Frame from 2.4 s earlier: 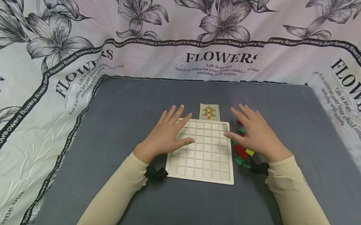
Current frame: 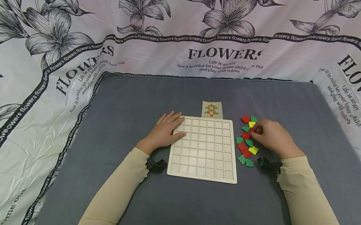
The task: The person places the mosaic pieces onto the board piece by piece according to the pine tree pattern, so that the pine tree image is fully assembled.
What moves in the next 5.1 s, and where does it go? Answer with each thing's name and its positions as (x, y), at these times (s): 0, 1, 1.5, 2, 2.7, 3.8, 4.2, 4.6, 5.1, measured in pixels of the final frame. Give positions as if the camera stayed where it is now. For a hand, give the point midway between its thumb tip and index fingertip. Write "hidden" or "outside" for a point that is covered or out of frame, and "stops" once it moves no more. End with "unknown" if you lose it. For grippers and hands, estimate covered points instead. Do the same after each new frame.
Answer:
red triangle tile: (253, 131) (238, 125) (218, 120) (206, 123) stops
right hand: (253, 134) (239, 125) (220, 121) (207, 122) (206, 124) (215, 123) (228, 120) (239, 118) (245, 118)

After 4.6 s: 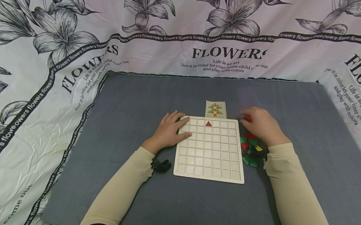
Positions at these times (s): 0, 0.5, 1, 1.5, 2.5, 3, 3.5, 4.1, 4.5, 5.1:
red square tile: (248, 118) (250, 118) (248, 118) (238, 119) (212, 129) (208, 130) stops
right hand: (243, 117) (249, 118) (248, 119) (237, 121) (213, 131) (209, 133) (209, 133) (214, 130) (223, 125) (243, 117)

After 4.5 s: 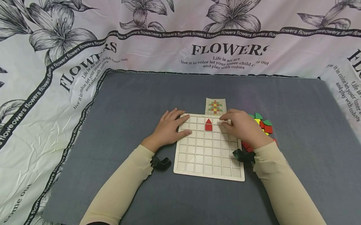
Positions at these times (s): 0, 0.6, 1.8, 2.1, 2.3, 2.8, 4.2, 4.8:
green quarter-circle tile: (250, 116) (250, 116) (245, 116) (237, 115) (229, 115) (209, 121) (201, 128) (201, 127)
right hand: (224, 122) (243, 115) (245, 116) (236, 116) (228, 117) (211, 122) (204, 129) (218, 126)

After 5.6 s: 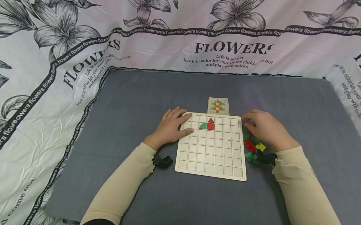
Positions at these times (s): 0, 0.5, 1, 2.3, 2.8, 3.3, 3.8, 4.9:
green quarter-circle tile: (253, 126) (253, 126) (252, 125) (229, 121) (219, 126) stops
right hand: (245, 122) (252, 123) (252, 125) (230, 120) (222, 124) (219, 126) (222, 125) (246, 129)

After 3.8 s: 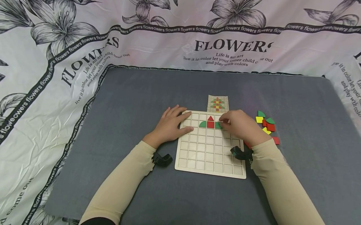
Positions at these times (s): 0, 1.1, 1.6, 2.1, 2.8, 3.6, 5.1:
yellow square tile: (259, 120) (259, 120) (259, 120) (259, 120) (255, 121) (250, 121) (210, 132)
right hand: (222, 124) (246, 128) (258, 129) (260, 122) (257, 123) (250, 123) (211, 134)

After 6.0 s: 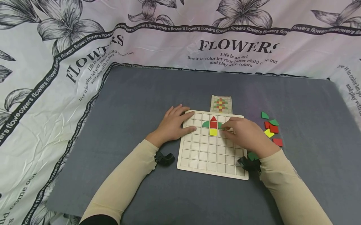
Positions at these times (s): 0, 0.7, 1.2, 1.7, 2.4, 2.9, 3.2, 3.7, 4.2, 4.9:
red square tile: (256, 134) (256, 134) (256, 134) (256, 132) (243, 127) (224, 129) (215, 129) (206, 131) stops
right hand: (225, 132) (249, 129) (255, 132) (256, 133) (243, 129) (225, 131) (218, 132) (208, 133) (206, 132) (211, 136)

